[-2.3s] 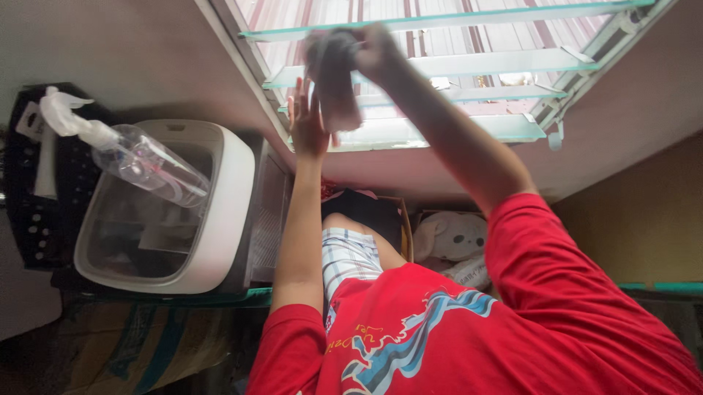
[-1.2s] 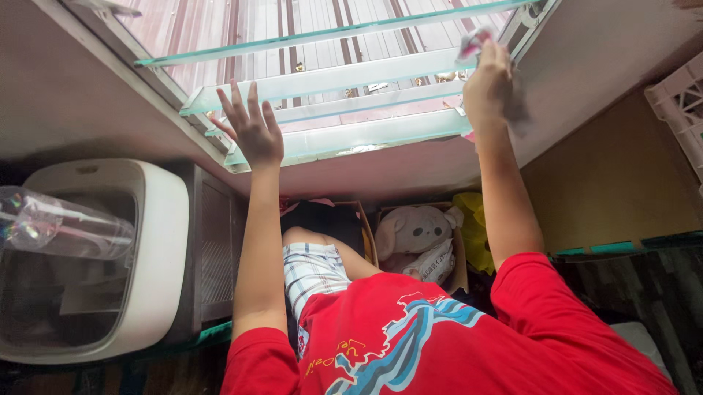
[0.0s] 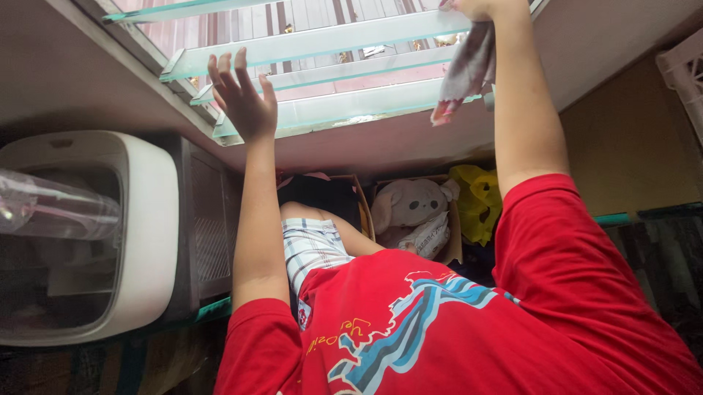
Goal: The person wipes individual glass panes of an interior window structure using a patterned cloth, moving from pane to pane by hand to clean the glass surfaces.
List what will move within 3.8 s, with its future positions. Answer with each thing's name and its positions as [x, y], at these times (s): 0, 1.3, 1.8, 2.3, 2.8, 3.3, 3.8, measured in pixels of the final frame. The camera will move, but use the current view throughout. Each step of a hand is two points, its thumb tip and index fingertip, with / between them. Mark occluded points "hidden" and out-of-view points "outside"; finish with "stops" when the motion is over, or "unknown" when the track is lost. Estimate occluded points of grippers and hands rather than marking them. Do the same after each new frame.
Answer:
gray and pink floral cloth: [469, 64] [465, 66] [455, 72] [472, 63] [465, 67] [452, 64] [451, 74]
right hand: [461, 7]/[458, 7] [468, 18]/[465, 12] [441, 22]/[433, 18] [465, 7]/[452, 2] [469, 7]/[466, 0] [447, 9]/[439, 7] [454, 15]/[441, 12]

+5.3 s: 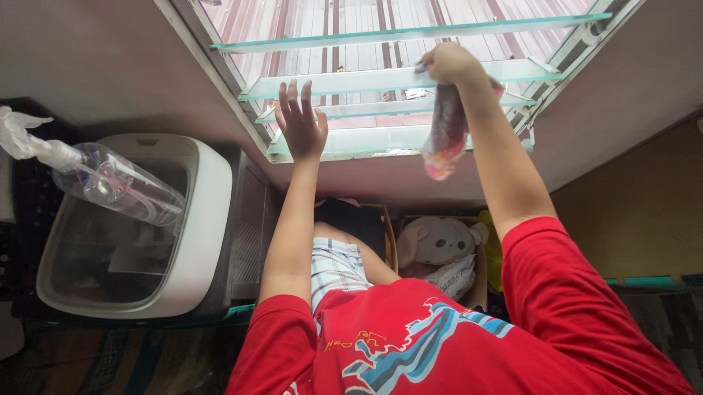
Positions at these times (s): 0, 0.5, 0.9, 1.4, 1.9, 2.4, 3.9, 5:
gray and pink floral cloth: [447, 121] [443, 127] [429, 125] [408, 121] [396, 115] [389, 116] [315, 123] [303, 128]
left hand: [314, 109]/[307, 81] [316, 109]/[306, 82] [314, 111]/[308, 83] [312, 112]/[306, 82] [309, 113]/[303, 81] [299, 121]/[263, 92] [250, 117]/[244, 97] [250, 121]/[220, 89]
right hand: [430, 67]/[421, 62] [436, 67]/[422, 68] [429, 84]/[404, 79] [382, 78]/[362, 76] [361, 71]/[343, 72] [367, 72]/[350, 72] [273, 87]/[272, 89] [260, 84]/[267, 79]

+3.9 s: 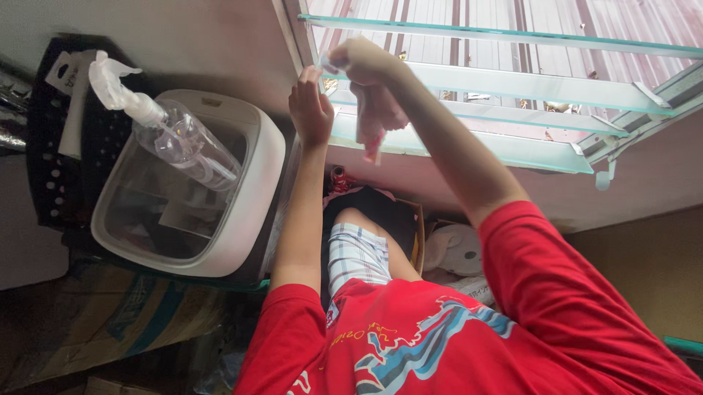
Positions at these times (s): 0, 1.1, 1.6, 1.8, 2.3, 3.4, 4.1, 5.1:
gray and pink floral cloth: [375, 112] [356, 113] [390, 120] [420, 131] [351, 117] [346, 118] [323, 102] [361, 127]
left hand: [316, 91]/[318, 69] [314, 95]/[297, 55] [308, 99]/[290, 59] [316, 117]/[284, 83] [331, 129]/[297, 97] [346, 124]/[317, 95] [327, 128]/[295, 100] [337, 131]/[312, 98]
right hand: [343, 66]/[341, 67] [325, 58]/[333, 55] [408, 88]/[391, 77] [406, 88]/[392, 83] [333, 92]/[306, 78] [320, 82]/[308, 72] [308, 53]/[296, 43] [358, 94]/[341, 69]

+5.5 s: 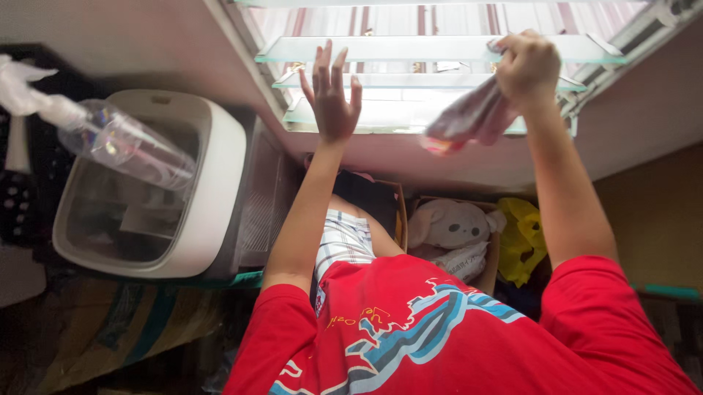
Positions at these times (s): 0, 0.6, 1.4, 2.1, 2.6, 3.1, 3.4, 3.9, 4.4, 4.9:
gray and pink floral cloth: [475, 113] [434, 111] [537, 111] [525, 123] [501, 102] [527, 127] [545, 113] [498, 153] [468, 164] [500, 105]
left hand: [351, 81]/[344, 51] [361, 77]/[353, 52] [352, 78]/[351, 54] [352, 81]/[352, 57] [358, 73]/[356, 48] [357, 76]/[356, 53] [382, 87]/[364, 62] [465, 148]/[468, 137] [436, 132]/[438, 124] [507, 119]/[510, 85]
right hand: [514, 47]/[499, 43] [394, 53]/[385, 47] [543, 54]/[549, 49] [554, 47]/[559, 46] [393, 46]/[392, 45] [541, 29]/[552, 41] [523, 47]/[521, 46] [563, 90]/[538, 89] [598, 125]/[579, 118] [525, 100]/[536, 90]

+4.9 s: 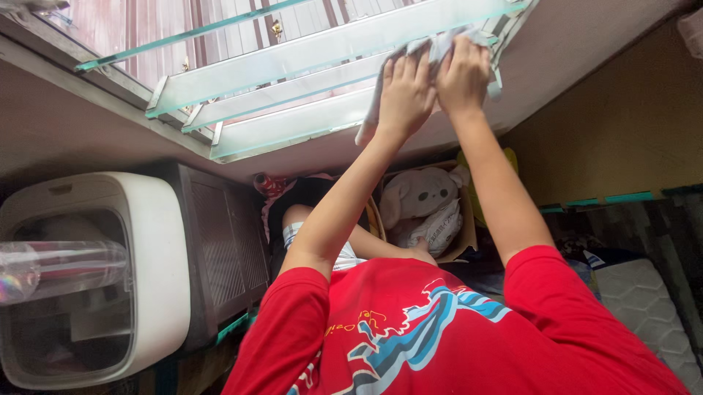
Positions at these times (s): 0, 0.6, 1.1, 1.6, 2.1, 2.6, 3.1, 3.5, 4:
gray and pink floral cloth: [423, 68] [426, 103] [405, 90] [373, 106] [348, 101] [331, 109] [317, 107] [275, 119] [288, 117]
left hand: [433, 82]/[424, 45] [406, 58]/[396, 61] [319, 100]/[312, 87] [250, 105]/[235, 88] [236, 111]/[205, 96] [207, 124]/[186, 109] [209, 137]/[189, 106] stops
right hand: [447, 53]/[455, 39] [399, 40]/[401, 35] [414, 34]/[418, 30] [363, 65]/[369, 61] [305, 63]/[297, 53] [287, 69]/[275, 63] [301, 68]/[300, 75] [241, 97]/[239, 95] [229, 89]/[243, 98]

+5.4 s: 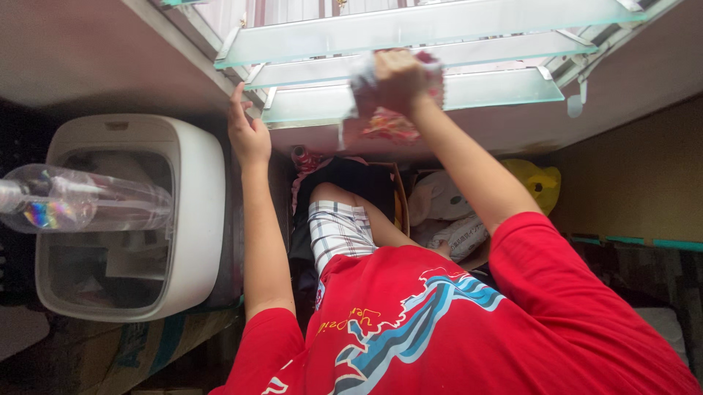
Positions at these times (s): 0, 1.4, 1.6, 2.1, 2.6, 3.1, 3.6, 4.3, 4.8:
gray and pink floral cloth: [387, 104] [332, 113] [338, 107] [440, 86] [483, 85] [379, 94] [404, 97] [439, 90] [396, 99]
left hand: [251, 122]/[241, 84] [292, 69]/[292, 69] [303, 56]/[301, 56] [314, 58]/[308, 53] [313, 64]/[311, 59] [317, 61]/[313, 51] [314, 54]/[308, 46] [311, 58]/[306, 52] [304, 56]/[301, 52]
right hand: [362, 73]/[381, 72] [277, 60]/[281, 60] [296, 53]/[298, 50] [426, 28]/[429, 23] [482, 21]/[486, 14] [353, 57]/[358, 59] [388, 49]/[399, 52] [410, 33]/[414, 35] [365, 64]/[365, 69]

